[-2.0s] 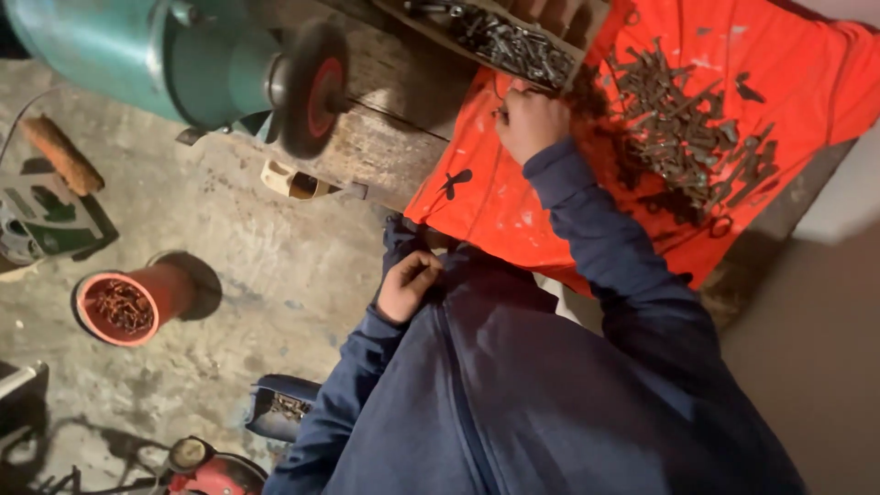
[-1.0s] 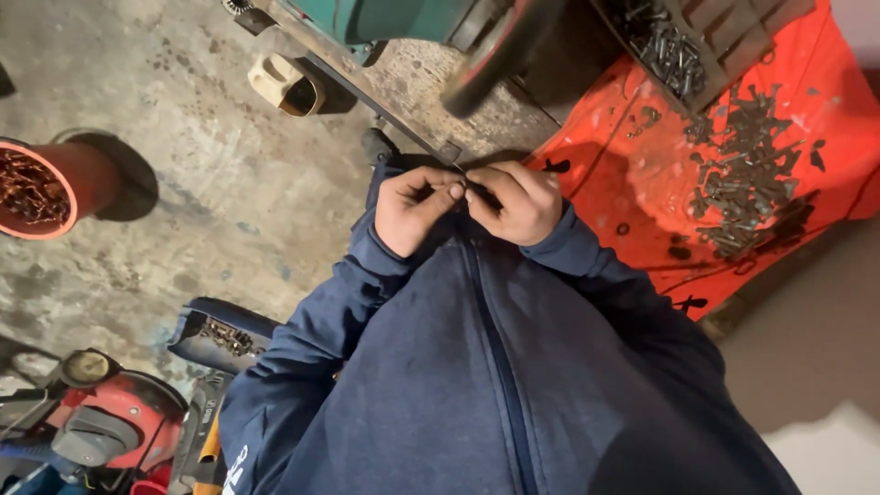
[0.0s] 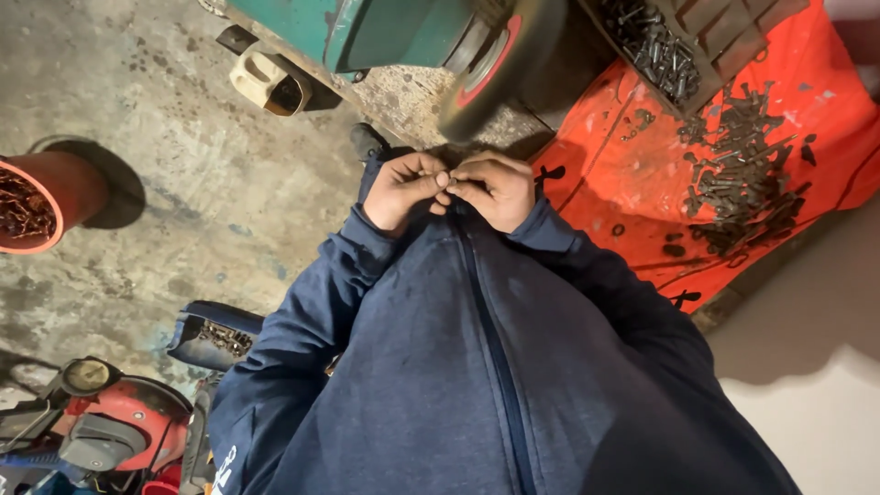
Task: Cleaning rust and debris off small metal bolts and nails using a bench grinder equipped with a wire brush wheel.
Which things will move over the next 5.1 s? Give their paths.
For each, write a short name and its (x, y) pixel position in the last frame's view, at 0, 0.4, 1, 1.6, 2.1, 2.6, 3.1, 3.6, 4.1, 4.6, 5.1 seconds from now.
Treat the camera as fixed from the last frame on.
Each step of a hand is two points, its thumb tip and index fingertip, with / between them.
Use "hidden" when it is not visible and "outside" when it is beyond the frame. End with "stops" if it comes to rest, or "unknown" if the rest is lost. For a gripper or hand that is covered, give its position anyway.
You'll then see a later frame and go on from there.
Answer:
small metal bolt: (451, 180) (443, 164) (445, 158) (447, 164) (451, 166) (445, 176) (442, 192) (441, 187) hidden hidden hidden
left hand: (441, 176)/(444, 176) (435, 164)/(434, 163) (438, 149)/(450, 147) (437, 163)/(461, 150) (442, 165)/(454, 164) (437, 185)/(439, 167) (434, 196)/(440, 183) (425, 192)/(426, 183) (278, 247)/(274, 245) (356, 184)/(352, 179) (458, 241)/(452, 233)
right hand: (452, 182)/(459, 172) (448, 171)/(448, 164) (453, 158)/(444, 157) (450, 172)/(452, 172) (457, 173)/(458, 169) (453, 181)/(460, 172) (453, 197)/(457, 185) (459, 193)/(459, 183) (482, 209)/(482, 200) (508, 209)/(508, 200) (558, 188)/(563, 180)

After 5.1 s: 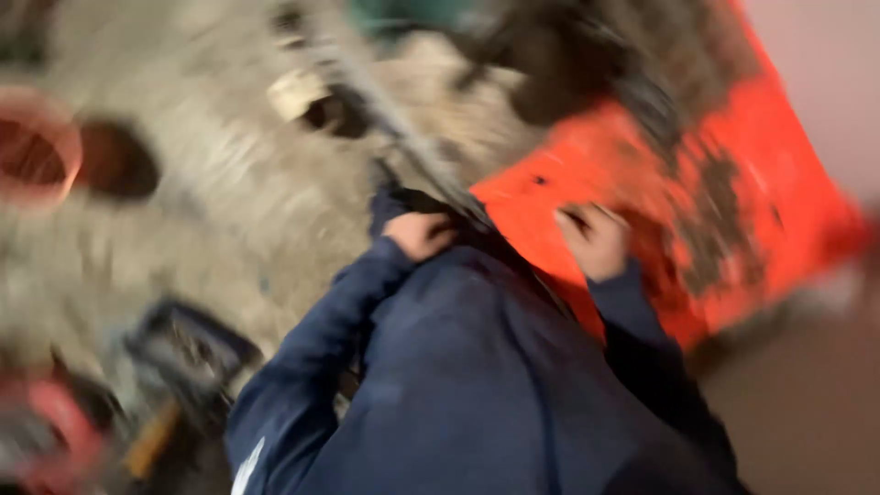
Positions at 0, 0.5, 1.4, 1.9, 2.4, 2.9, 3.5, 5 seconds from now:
left hand: (452, 237)/(446, 229) (466, 233)/(444, 237) (466, 218)/(456, 210) (462, 215)/(456, 212) (464, 218)/(463, 212) (463, 233)/(460, 221) (466, 214)/(476, 194) (456, 196)/(467, 184)
right hand: (562, 214)/(568, 210) (617, 200)/(622, 194) (641, 181)/(652, 181) (582, 192)/(586, 183) (581, 201)/(589, 186) (574, 199)/(576, 192) (568, 197)/(577, 198) (575, 192)/(581, 197)

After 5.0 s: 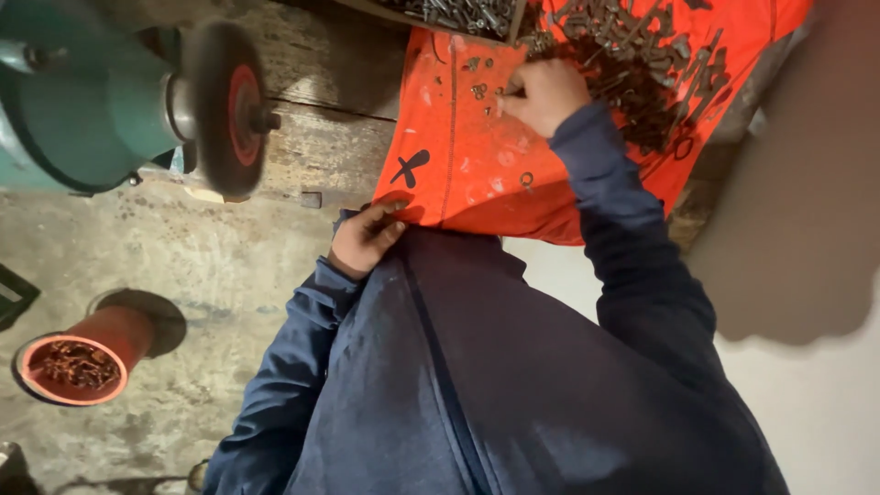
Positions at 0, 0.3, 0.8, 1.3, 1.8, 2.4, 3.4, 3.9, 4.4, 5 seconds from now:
small metal nut: (499, 94) (476, 136) (357, 192) (353, 194) (350, 196) (336, 180) stops
left hand: (399, 226)/(400, 205) (395, 225)/(395, 205) (360, 206)/(360, 202) (360, 220)/(357, 215) (347, 207)/(344, 201) (337, 190)/(335, 184) (329, 195)/(327, 194) stops
right hand: (501, 100)/(514, 95) (473, 143)/(483, 139) (364, 198)/(367, 187) (366, 213)/(365, 204) (360, 197)/(358, 199) (340, 169)/(341, 176) (343, 187)/(339, 171) (346, 181)/(341, 180) (343, 173)/(343, 175) (336, 182)/(334, 178)

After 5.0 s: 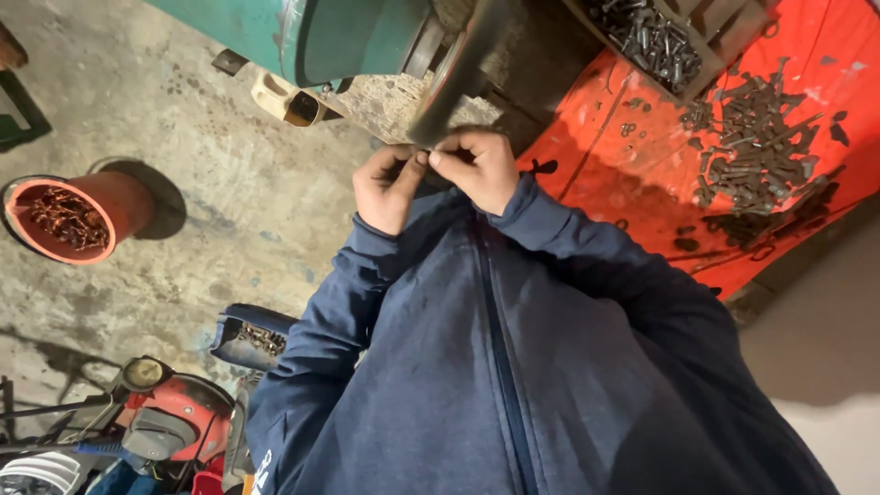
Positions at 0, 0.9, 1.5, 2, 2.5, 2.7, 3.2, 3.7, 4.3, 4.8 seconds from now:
left hand: (421, 158)/(420, 157) (426, 154)/(421, 151) (423, 144)/(424, 143) (430, 162)/(431, 153) (435, 166)/(439, 161) (430, 163)/(427, 163) (425, 162)/(424, 156) (425, 153)/(426, 151) (431, 166)/(430, 156) (433, 165)/(434, 165)
right hand: (437, 151)/(435, 146) (445, 143)/(434, 141) (444, 140)/(442, 141) (450, 151)/(453, 142) (452, 162)/(449, 148) (447, 159)/(447, 149) (444, 151)/(434, 145) (446, 144)/(439, 145) (454, 158)/(453, 156) (446, 162)/(450, 152)

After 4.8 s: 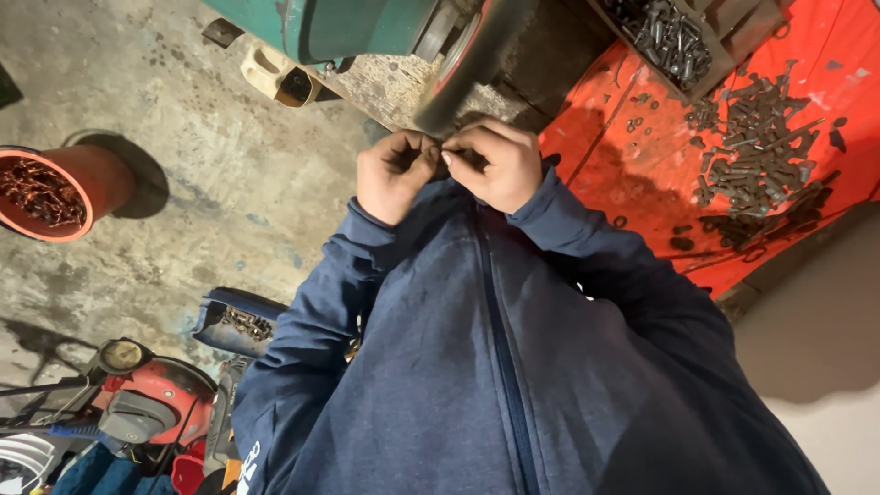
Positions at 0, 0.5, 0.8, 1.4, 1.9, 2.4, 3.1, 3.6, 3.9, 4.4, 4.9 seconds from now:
left hand: (434, 153)/(435, 153) (427, 152)/(428, 143) (424, 145)/(424, 139) (431, 148)/(429, 143) (427, 152)/(424, 144) (426, 143)/(422, 138) (427, 141)/(428, 135) (436, 152)/(434, 151) (430, 153)/(429, 150) (424, 148)/(425, 145) (425, 152)/(424, 143)
right hand: (448, 151)/(453, 140) (443, 143)/(437, 144) (444, 135)/(439, 133) (449, 135)/(449, 137) (442, 142)/(442, 131) (443, 136)/(433, 134) (450, 136)/(450, 137) (450, 156)/(454, 154) (445, 155)/(448, 147) (439, 140)/(427, 132) (445, 137)/(437, 135)

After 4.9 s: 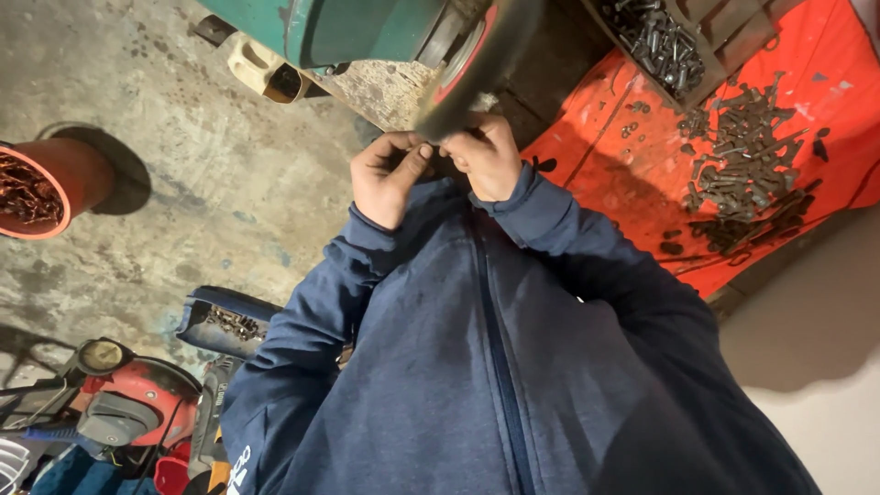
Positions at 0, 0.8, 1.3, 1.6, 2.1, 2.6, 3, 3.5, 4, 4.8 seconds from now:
small rusty nut: hidden hidden (597, 122) (605, 109) (474, 164) (453, 171) (450, 168) (438, 154) (418, 140) (421, 123)
left hand: (425, 152)/(424, 143) (465, 206)/(452, 214) (474, 209)/(460, 226) (465, 195)/(464, 199) (465, 174)/(466, 156) (437, 181)/(437, 170) (437, 177)/(435, 163) (428, 165)/(425, 158) (407, 153)/(414, 138) (409, 130)/(414, 129)

